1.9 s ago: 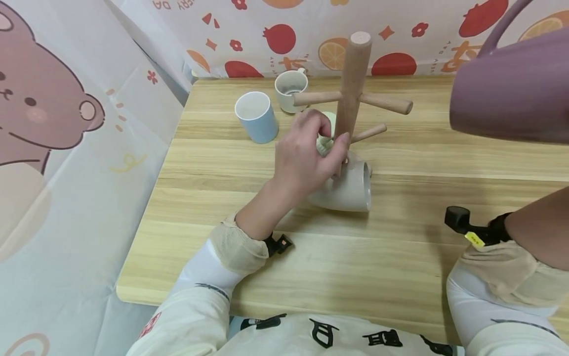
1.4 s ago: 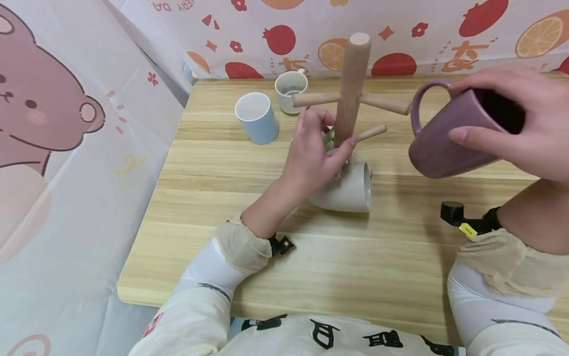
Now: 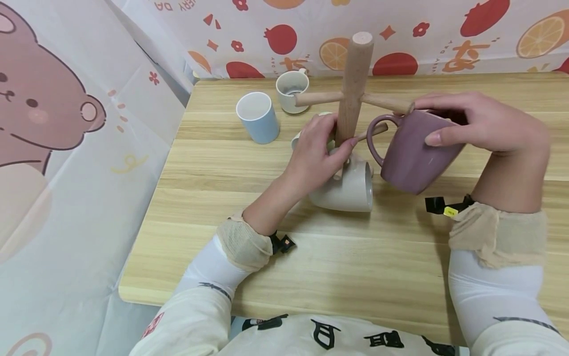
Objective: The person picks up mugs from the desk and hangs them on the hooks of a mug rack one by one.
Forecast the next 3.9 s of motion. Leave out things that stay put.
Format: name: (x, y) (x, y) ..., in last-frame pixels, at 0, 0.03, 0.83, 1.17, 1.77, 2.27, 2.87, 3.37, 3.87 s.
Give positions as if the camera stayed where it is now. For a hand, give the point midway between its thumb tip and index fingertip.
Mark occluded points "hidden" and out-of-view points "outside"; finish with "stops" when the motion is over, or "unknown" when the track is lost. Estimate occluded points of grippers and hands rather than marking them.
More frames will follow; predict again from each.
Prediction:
purple mug: (421, 150) (421, 150) (410, 146) (407, 144) (395, 143) (389, 143) (385, 144) (383, 147) (382, 149)
right hand: (405, 126) (405, 125) (403, 119) (402, 119) (383, 116) (366, 113) (357, 111) (355, 114) (348, 113)

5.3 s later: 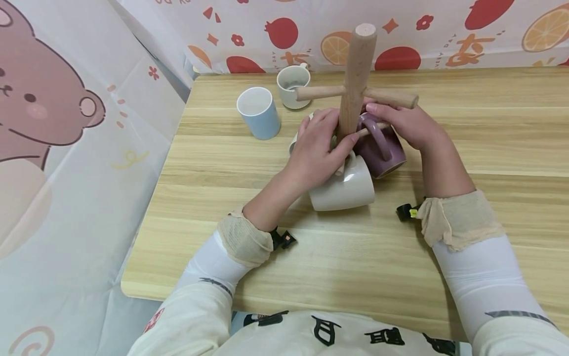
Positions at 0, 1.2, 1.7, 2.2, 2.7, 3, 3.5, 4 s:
wooden mug rack: (353, 94) (353, 94) (353, 94) (353, 94) (354, 94) (354, 94) (356, 93) (367, 86)
right hand: (346, 106) (344, 117) (344, 109) (336, 102) (328, 104) (331, 103) (332, 100) (341, 91)

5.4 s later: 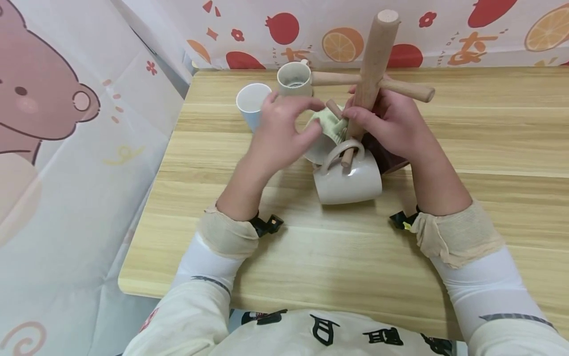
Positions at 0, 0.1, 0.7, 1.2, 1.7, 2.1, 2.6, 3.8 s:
light blue mug: (252, 105) (252, 105) (252, 105) (269, 108) (271, 113) (269, 119) (266, 124) (297, 92)
left hand: (305, 110) (291, 98) (261, 93) (258, 97) (259, 102) (259, 110) (256, 111) (264, 111)
right hand: (334, 103) (334, 102) (334, 102) (335, 101) (336, 102) (336, 102) (334, 102) (366, 93)

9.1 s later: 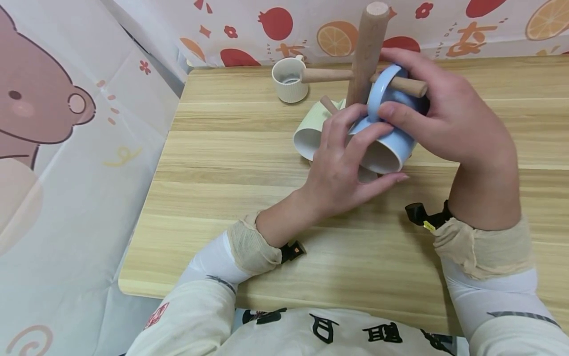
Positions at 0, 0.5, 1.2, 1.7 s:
light blue mug: (389, 131) (389, 131) (384, 128) (378, 129)
left hand: (384, 151) (383, 151) (371, 143) (296, 71)
right hand: (367, 83) (368, 64) stops

